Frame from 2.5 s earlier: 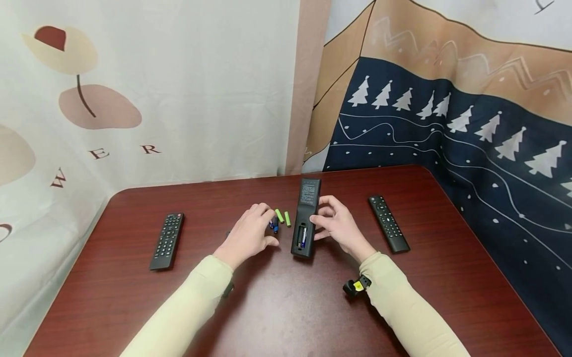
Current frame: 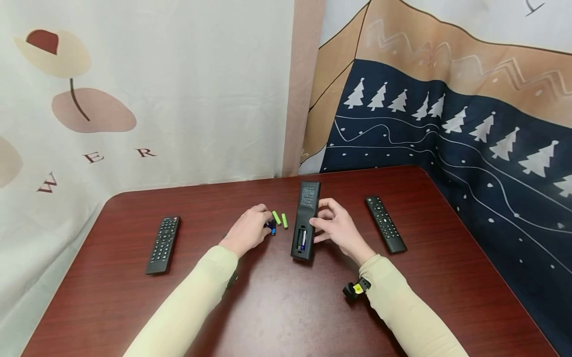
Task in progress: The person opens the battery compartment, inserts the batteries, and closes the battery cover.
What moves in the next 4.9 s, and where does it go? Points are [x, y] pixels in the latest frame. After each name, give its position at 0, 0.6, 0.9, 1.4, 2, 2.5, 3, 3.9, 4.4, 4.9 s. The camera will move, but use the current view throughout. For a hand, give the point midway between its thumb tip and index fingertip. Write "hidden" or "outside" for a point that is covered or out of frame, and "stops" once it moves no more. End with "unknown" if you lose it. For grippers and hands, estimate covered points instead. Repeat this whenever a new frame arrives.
blue and silver battery: [270, 227] hidden hidden hidden hidden hidden hidden hidden [293, 238] [294, 240]
left hand: [264, 227] [264, 223] [264, 223] [266, 224] [268, 223] [273, 223] [280, 224] [287, 225] [291, 226] [291, 230]

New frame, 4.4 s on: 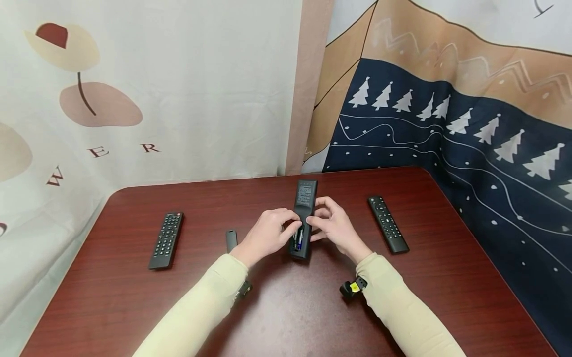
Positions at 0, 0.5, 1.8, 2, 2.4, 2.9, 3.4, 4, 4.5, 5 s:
left hand: [293, 224] [294, 228] [296, 239] stops

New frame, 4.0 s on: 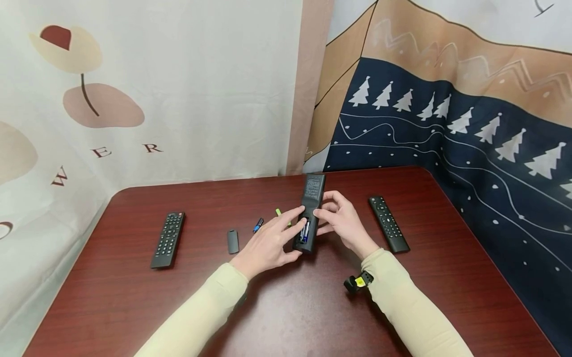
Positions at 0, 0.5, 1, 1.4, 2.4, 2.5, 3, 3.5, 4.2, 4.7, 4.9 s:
left hand: [297, 238] [297, 239] [295, 241] [293, 240] [278, 238] [276, 238] [265, 239] [258, 238] [249, 241] [243, 242] [239, 243]

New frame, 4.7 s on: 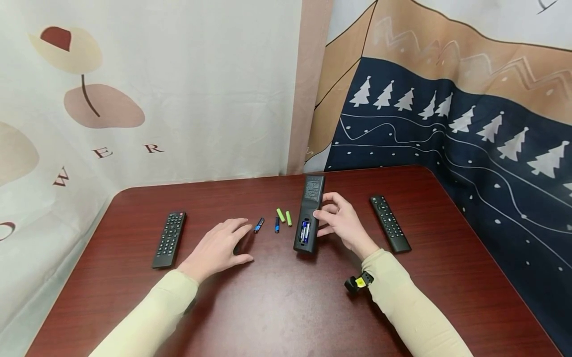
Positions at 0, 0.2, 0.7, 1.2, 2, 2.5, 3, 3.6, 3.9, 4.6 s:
black battery cover: [234, 241] [234, 241] [234, 241] [234, 241] [234, 242] [240, 240] [247, 238] [256, 237] [262, 234] [276, 232]
left hand: [243, 243] [240, 243] [232, 244] [229, 243] [230, 242] [236, 240] [244, 238] [253, 237] [260, 234] [272, 233]

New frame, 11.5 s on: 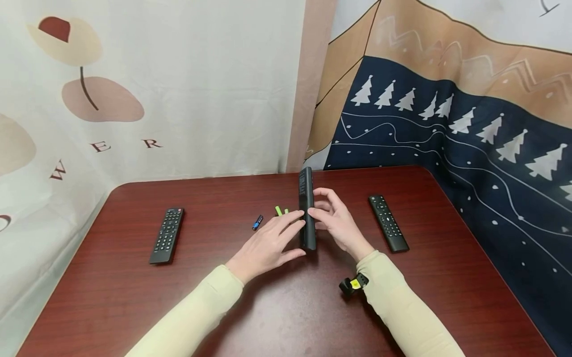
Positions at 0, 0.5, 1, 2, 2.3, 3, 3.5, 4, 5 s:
large black remote control: [307, 209] [312, 208] [316, 209] [328, 212] [331, 214] [338, 220] [343, 224] [347, 226] [349, 227]
left hand: [297, 239] [291, 238] [280, 232] [250, 226] [238, 225] [221, 224] [205, 223] [188, 222] [168, 226]
right hand: [303, 201] [306, 201] [308, 203] [319, 206] [323, 206] [329, 211] [332, 214] [334, 217] [337, 219]

